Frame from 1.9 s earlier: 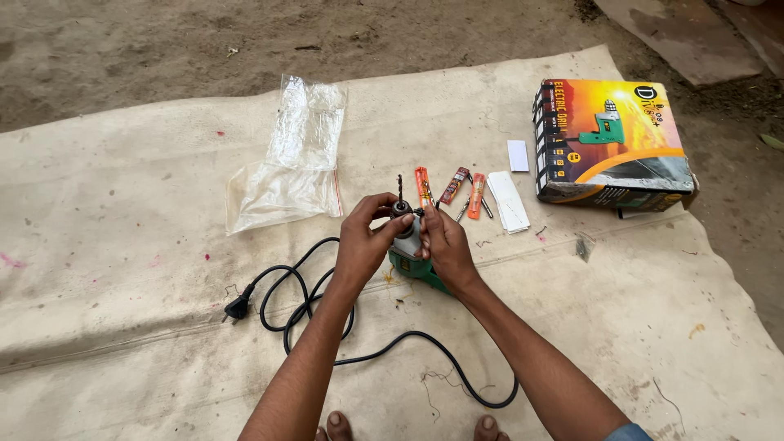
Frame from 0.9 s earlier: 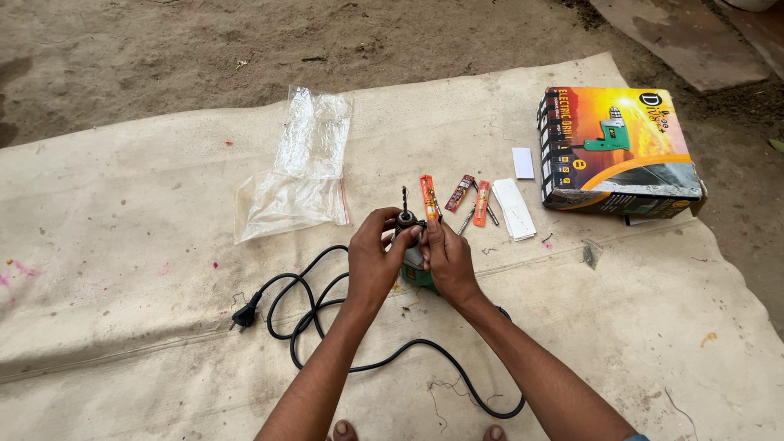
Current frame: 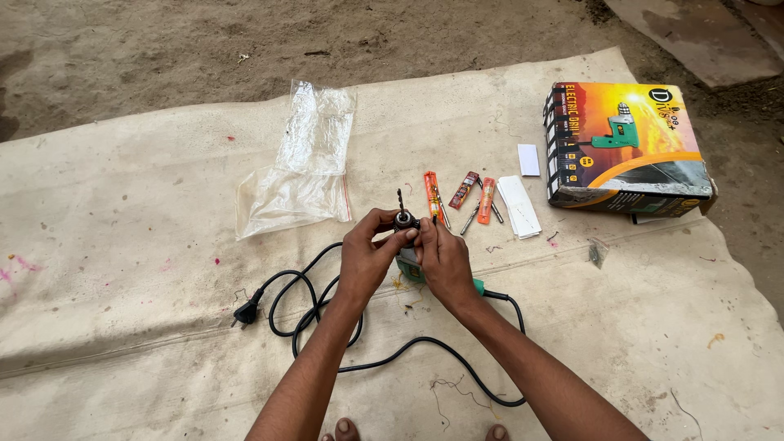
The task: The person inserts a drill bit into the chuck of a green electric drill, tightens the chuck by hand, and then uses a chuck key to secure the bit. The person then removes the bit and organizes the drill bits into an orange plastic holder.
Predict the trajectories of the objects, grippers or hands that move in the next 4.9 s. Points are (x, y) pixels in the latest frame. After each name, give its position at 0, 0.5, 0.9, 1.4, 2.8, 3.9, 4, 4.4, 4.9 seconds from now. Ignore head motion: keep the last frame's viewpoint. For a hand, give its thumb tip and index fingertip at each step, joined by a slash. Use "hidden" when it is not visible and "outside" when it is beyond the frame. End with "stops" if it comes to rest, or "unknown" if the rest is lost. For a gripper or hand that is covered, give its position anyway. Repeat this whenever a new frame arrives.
dark twist drill bit: (401, 200) (404, 203) (402, 204) (404, 202) (398, 206) (399, 202) (400, 198) (400, 201) (410, 183)
left hand: (410, 232)/(404, 219) (408, 231)/(407, 217) (406, 232)/(403, 220) (414, 233)/(405, 219) (407, 235)/(410, 212) (405, 232)/(413, 205) (406, 229)/(414, 200) stops
right hand: (424, 222)/(419, 251) (425, 221)/(416, 252) (422, 217)/(417, 249) (427, 222)/(417, 253) (438, 228)/(420, 252) (427, 211)/(434, 243) (428, 209)/(435, 242) (424, 208)/(434, 241) (430, 196)/(433, 230)

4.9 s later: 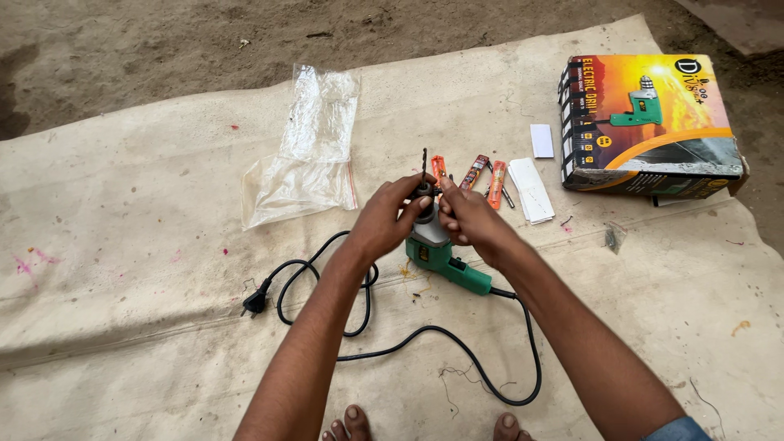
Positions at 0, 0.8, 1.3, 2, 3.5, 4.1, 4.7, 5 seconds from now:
green electric drill: (430, 246) (439, 241) (435, 237) (431, 214) (606, 258) (612, 306) (556, 280) (540, 275)
dark twist drill bit: (424, 163) (416, 178) (418, 157) (335, 144) (348, 183) (258, 279) (287, 304) (282, 306)
black chuck key: (440, 190) (520, 208) stops
left hand: (425, 200)/(427, 177) (440, 239)/(424, 190) (430, 216)/(413, 186) (386, 170)/(386, 181) (367, 168)/(407, 166) (260, 345)/(352, 256) (271, 342)/(353, 247) (274, 340)/(344, 245)
right hand: (446, 176)/(449, 212) (480, 231)/(490, 221) (452, 277)/(454, 245) (487, 228)/(471, 198) (691, 373)/(674, 308) (640, 372)/(680, 292) (573, 360)/(650, 255) (551, 353)/(637, 255)

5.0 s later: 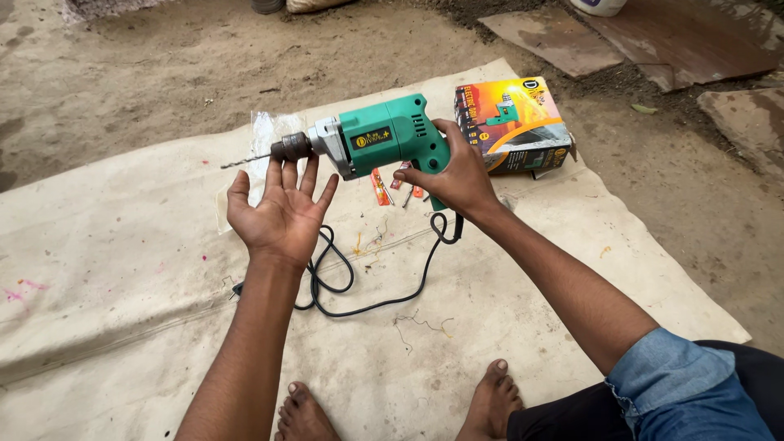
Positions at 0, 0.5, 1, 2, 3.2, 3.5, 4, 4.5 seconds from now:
green electric drill: (381, 136) (403, 125) (417, 124) (382, 120) (342, 193) (345, 200) (344, 181) (343, 174)
dark twist drill bit: (245, 160) (285, 102) (363, 113) (227, 166) (291, 150) (299, 159) (308, 142) (303, 141)
left hand: (242, 173)/(280, 147) (275, 147)/(317, 103) (315, 159)/(362, 107) (290, 168)/(273, 135) (315, 160)/(298, 152) (320, 168)/(308, 164) (330, 156)/(313, 154) (318, 149)/(314, 151)
right hand: (396, 178)/(431, 126) (417, 163)/(423, 145) (418, 158)/(421, 151) (414, 151)/(431, 110) (387, 232)/(389, 212) (395, 234)/(391, 218) (401, 182)/(402, 179) (392, 183)/(395, 170)

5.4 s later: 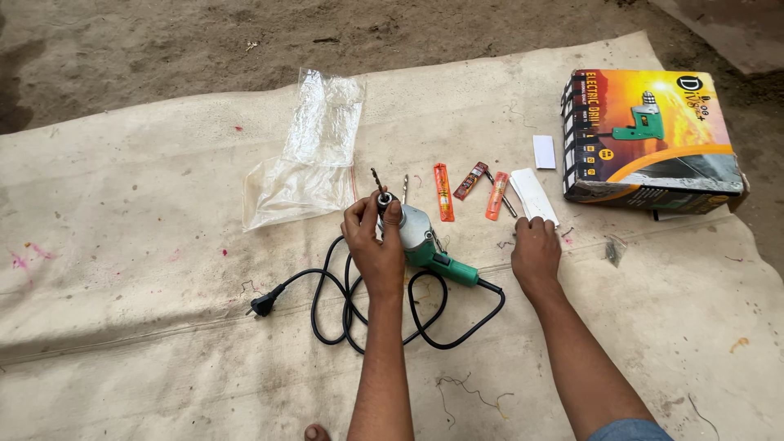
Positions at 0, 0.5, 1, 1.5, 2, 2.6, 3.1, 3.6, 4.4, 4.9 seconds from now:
green electric drill: (418, 240) (421, 245) (423, 255) (421, 257) (418, 253) (411, 258) (411, 259) (402, 256) (405, 259) (412, 253)
dark twist drill bit: (377, 181) (385, 182) (391, 181) (395, 185) (393, 187) (392, 185) (391, 189) (391, 188) (388, 185) (395, 181)
black chuck key: (493, 211) (480, 204) (412, 196) (412, 197) (432, 193) (421, 213) (417, 214) (415, 215) (417, 206) (429, 210)
left hand: (400, 204)/(384, 191) (400, 205)/(387, 196) (397, 210)/(390, 192) (401, 211)/(394, 192) (401, 214)/(397, 192) (399, 211)/(393, 193) (394, 210)/(395, 193) (396, 209)/(402, 196) (393, 209)/(394, 196) (397, 206)/(400, 191)
right hand: (524, 241)/(521, 229) (471, 198)/(480, 198) (410, 207)/(410, 195) (411, 210)/(413, 197) (428, 206)/(426, 197) (411, 227)/(414, 221) (404, 227)/(412, 230) (401, 226)/(417, 229) (419, 222)/(424, 225) (437, 216)/(437, 219)

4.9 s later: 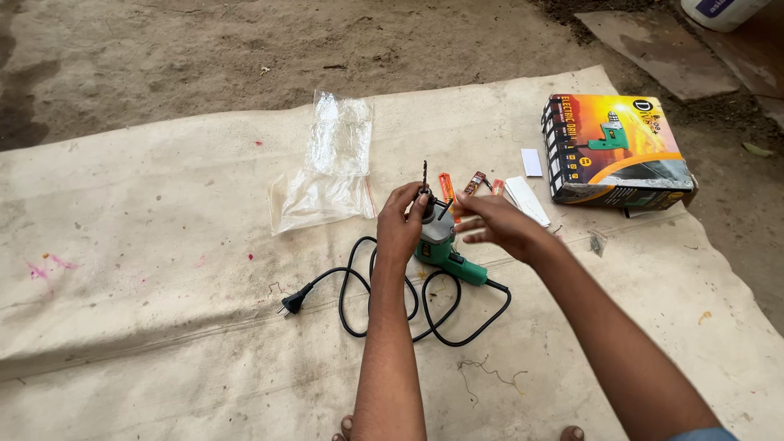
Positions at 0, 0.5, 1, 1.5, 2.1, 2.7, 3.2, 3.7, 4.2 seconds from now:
dark twist drill bit: (425, 173) (426, 173) (422, 174) (425, 182) (423, 180) (432, 158) (506, 194) (495, 163) (495, 163)
right hand: (459, 205)/(455, 210) (452, 216)/(447, 206) (440, 212)/(441, 216) (450, 219)/(446, 206) (456, 217)/(449, 210) (445, 139)/(440, 143) (512, 205)/(511, 180) (442, 207)/(452, 212) (457, 204)/(464, 191)

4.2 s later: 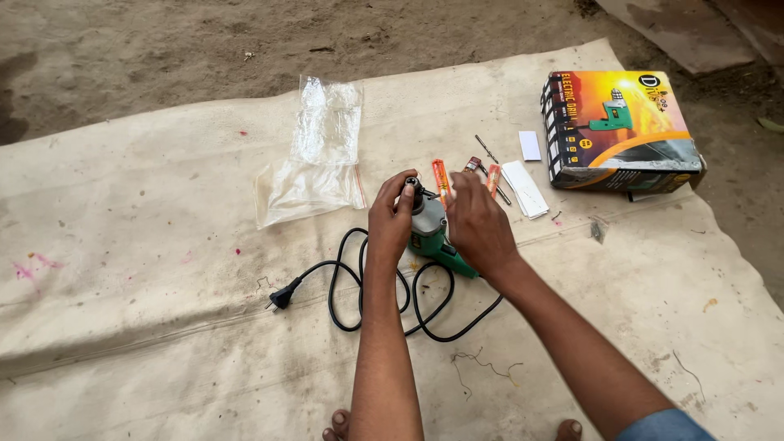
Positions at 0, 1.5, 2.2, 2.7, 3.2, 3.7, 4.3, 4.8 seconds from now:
right hand: (448, 196)/(456, 183) (443, 211)/(446, 185) (445, 205)/(449, 188) (444, 191)/(435, 216) (438, 191)/(428, 203) (435, 213)/(439, 189) (435, 196)/(442, 183) (442, 201)/(442, 198)

